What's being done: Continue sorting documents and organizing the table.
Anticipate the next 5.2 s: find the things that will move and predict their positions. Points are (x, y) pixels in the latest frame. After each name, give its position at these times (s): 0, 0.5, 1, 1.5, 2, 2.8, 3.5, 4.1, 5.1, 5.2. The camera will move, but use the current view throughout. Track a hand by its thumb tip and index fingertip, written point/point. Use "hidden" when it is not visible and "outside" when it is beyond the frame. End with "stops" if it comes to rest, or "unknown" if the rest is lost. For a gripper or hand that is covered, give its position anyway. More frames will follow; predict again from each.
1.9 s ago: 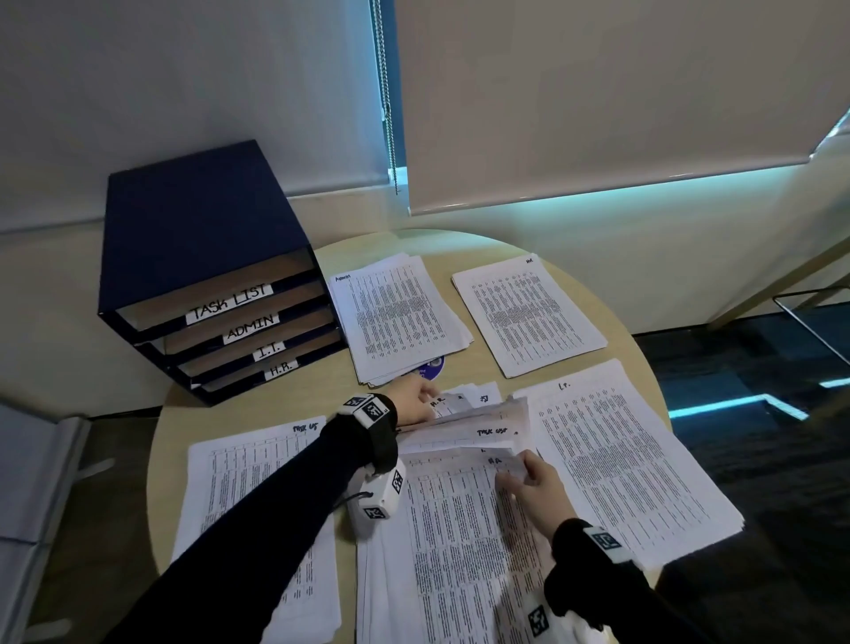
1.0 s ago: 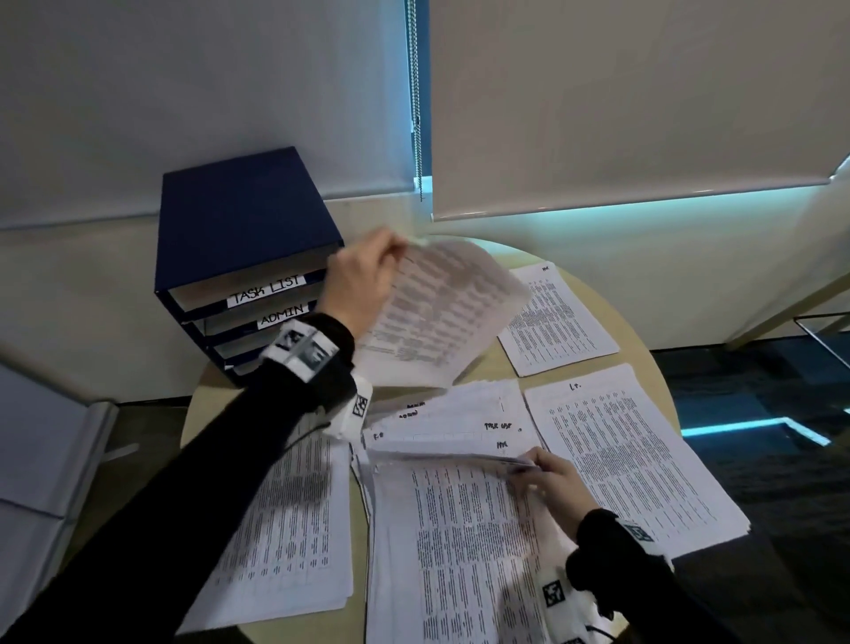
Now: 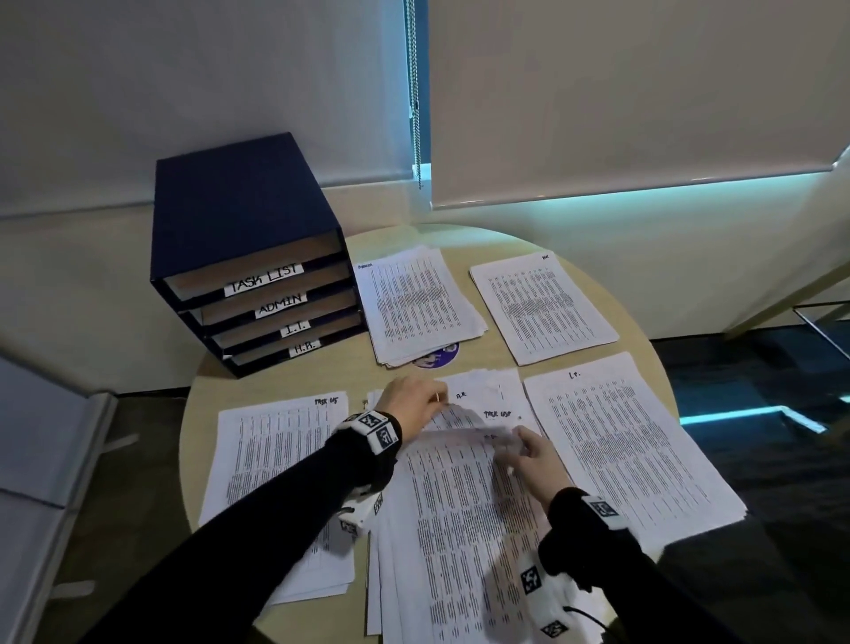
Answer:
printed sheets marked H.R.: (467, 524) (461, 527) (465, 523) (469, 522) (467, 513) (453, 364) (453, 384) (452, 365) (546, 299) (543, 300)
left hand: (444, 399)/(444, 398) (422, 398)/(422, 394) (427, 416)/(433, 402) (454, 422)/(441, 424) (453, 413)/(431, 411) (388, 350)/(371, 321) (396, 382)/(373, 371) (404, 378)/(390, 371) (438, 460)/(419, 407) (438, 463)/(415, 404)
right hand: (498, 457)/(503, 452) (483, 452)/(491, 455) (483, 454)/(497, 449) (487, 448)/(492, 446) (483, 437)/(495, 436) (487, 346)/(514, 317) (500, 392)/(504, 366) (499, 395)/(503, 378) (616, 340)/(609, 334) (611, 331)/(608, 320)

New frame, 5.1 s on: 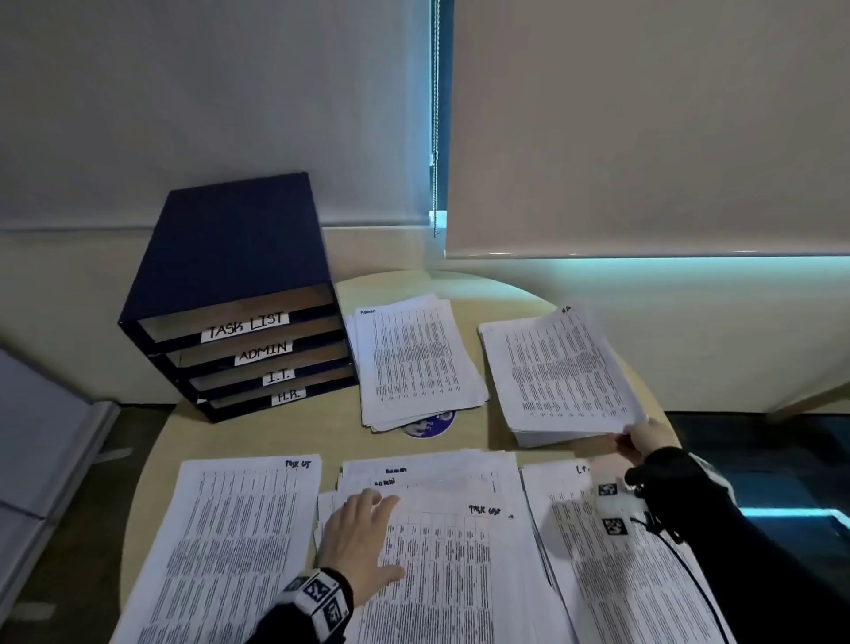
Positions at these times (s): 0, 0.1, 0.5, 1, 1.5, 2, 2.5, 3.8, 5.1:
printed sheets marked H.R.: (558, 372) (554, 372) (533, 392) stops
printed sheets marked Task List: (445, 571) (445, 571) (445, 571) outside outside outside outside outside outside
left hand: (408, 558)/(396, 487) (408, 561)/(392, 483) (404, 557)/(390, 484) (391, 519)/(380, 520) (383, 552)/(354, 553) (375, 556)/(353, 547) (368, 517)/(345, 535) (376, 542)/(383, 543) (344, 542)/(355, 545)
right hand: (634, 435)/(626, 425) (628, 423)/(626, 408) (519, 506)/(517, 499) (495, 567)/(514, 543) (483, 566)/(505, 544) (481, 554)/(497, 574) (496, 554)/(491, 561) (479, 587)/(482, 576) (500, 528)/(497, 501)

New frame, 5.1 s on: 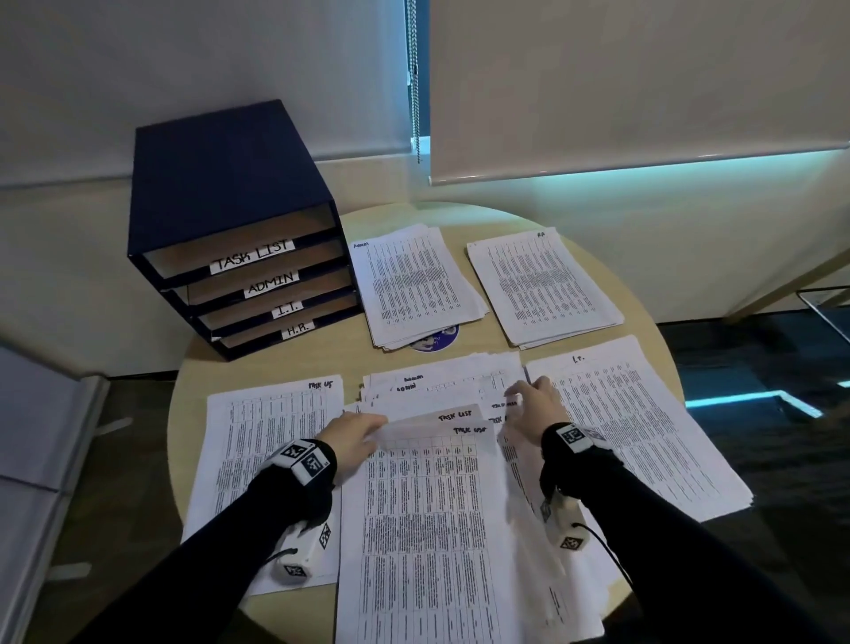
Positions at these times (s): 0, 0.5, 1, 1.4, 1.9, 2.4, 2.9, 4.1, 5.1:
printed sheets marked Task List: (422, 524) (423, 523) (427, 521) (431, 513) (478, 494) (443, 509) (431, 520) (438, 517) (437, 537)
left hand: (379, 438)/(388, 440) (378, 438)/(387, 438) (374, 431)/(380, 403) (361, 433)/(382, 405) (366, 415)/(380, 427) (397, 399)/(384, 421) (392, 400)/(383, 413) (397, 417)/(393, 423) (388, 421)/(397, 416)
right hand: (513, 413)/(507, 393) (515, 413)/(513, 396) (518, 449)/(506, 438) (587, 355)/(583, 340) (547, 401)/(541, 398) (476, 424)/(473, 411) (492, 457)/(501, 455) (494, 451)/(497, 444) (494, 470)/(498, 469)

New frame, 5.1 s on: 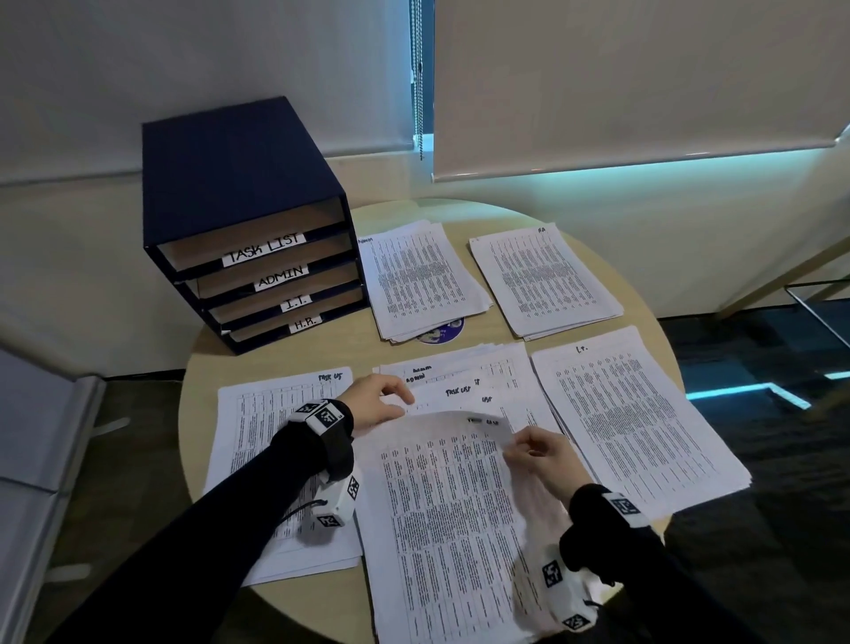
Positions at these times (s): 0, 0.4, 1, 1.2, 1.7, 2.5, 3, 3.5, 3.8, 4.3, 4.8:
printed sheets marked Task List: (452, 520) (448, 530) (442, 516) (452, 506) (481, 332) (464, 338) (468, 309) (285, 449) (285, 469) (275, 465) (275, 465)
printed sheets marked Admin: hidden hidden hidden hidden (453, 502) (453, 502) (453, 502) (453, 502) (453, 502) (461, 502) (478, 522)
left hand: (399, 410)/(408, 405) (407, 420)/(399, 421) (425, 421)/(414, 400) (409, 421)/(419, 386) (418, 326)/(404, 290) (398, 318)/(380, 299) (394, 315)/(391, 310) (211, 450)/(204, 451) (211, 465)/(201, 459) (390, 422)/(382, 397) (407, 438)/(402, 426)
right hand: (505, 456)/(510, 454) (507, 462)/(504, 462) (486, 447)/(511, 458) (488, 448)/(516, 413) (539, 333)/(526, 318) (521, 318)/(530, 307) (504, 335)/(510, 320) (480, 446)/(508, 420) (480, 453)/(520, 420) (510, 460)/(523, 457) (527, 460)/(542, 428)

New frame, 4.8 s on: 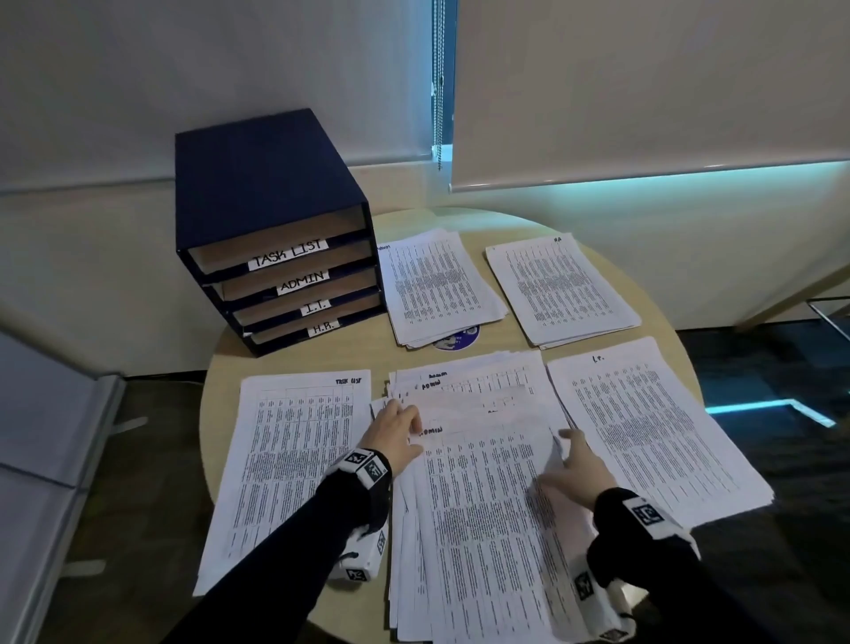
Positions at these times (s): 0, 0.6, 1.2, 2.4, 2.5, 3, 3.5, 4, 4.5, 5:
single printed sheet marked Admin: hidden hidden hidden hidden hidden (489, 375) (496, 386) (494, 389) (484, 376) (442, 248)
left hand: (422, 443)/(418, 430) (422, 417)/(423, 404) (422, 417)/(413, 422) (428, 414)/(434, 415) (431, 404)/(438, 403) (445, 395)/(444, 393) (431, 394)/(437, 393) (439, 406)/(442, 397) (426, 368)/(427, 363) (336, 215)/(341, 211)
right hand: (543, 469)/(558, 437) (509, 430)/(504, 430) (502, 434)/(498, 433) (516, 460)/(497, 444) (500, 445)/(487, 438) (526, 483)/(512, 467) (517, 476)/(504, 462) (502, 457)/(496, 448) (495, 459)/(487, 449) (528, 445)/(518, 426)

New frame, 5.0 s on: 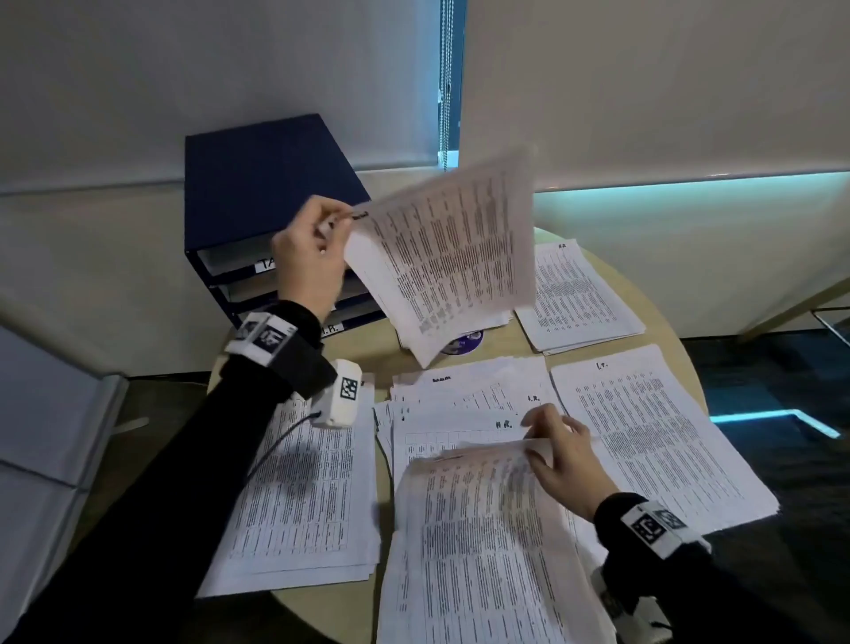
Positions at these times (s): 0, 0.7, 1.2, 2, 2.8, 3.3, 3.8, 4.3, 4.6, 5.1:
printed sheets marked Admin: (489, 542) (480, 530) (479, 531) (485, 529) (470, 535) (473, 533) (471, 539) (472, 531) (497, 526) (506, 513)
left hand: (344, 219)/(349, 215) (418, 405)/(414, 411) (414, 410)/(416, 404) (421, 415)/(423, 407) (407, 414)/(400, 417) (425, 422)/(420, 430) (405, 422)/(408, 418) (414, 416)/(412, 432) (418, 387)/(423, 370) (433, 405)/(442, 386)
right hand: (531, 451)/(521, 431) (488, 434)/(488, 437) (476, 435)/(474, 423) (472, 437)/(475, 434) (472, 437)/(464, 418) (466, 442)/(465, 441) (474, 442)/(460, 423) (472, 443)/(467, 442) (503, 427)/(488, 426) (514, 433)/(493, 424)

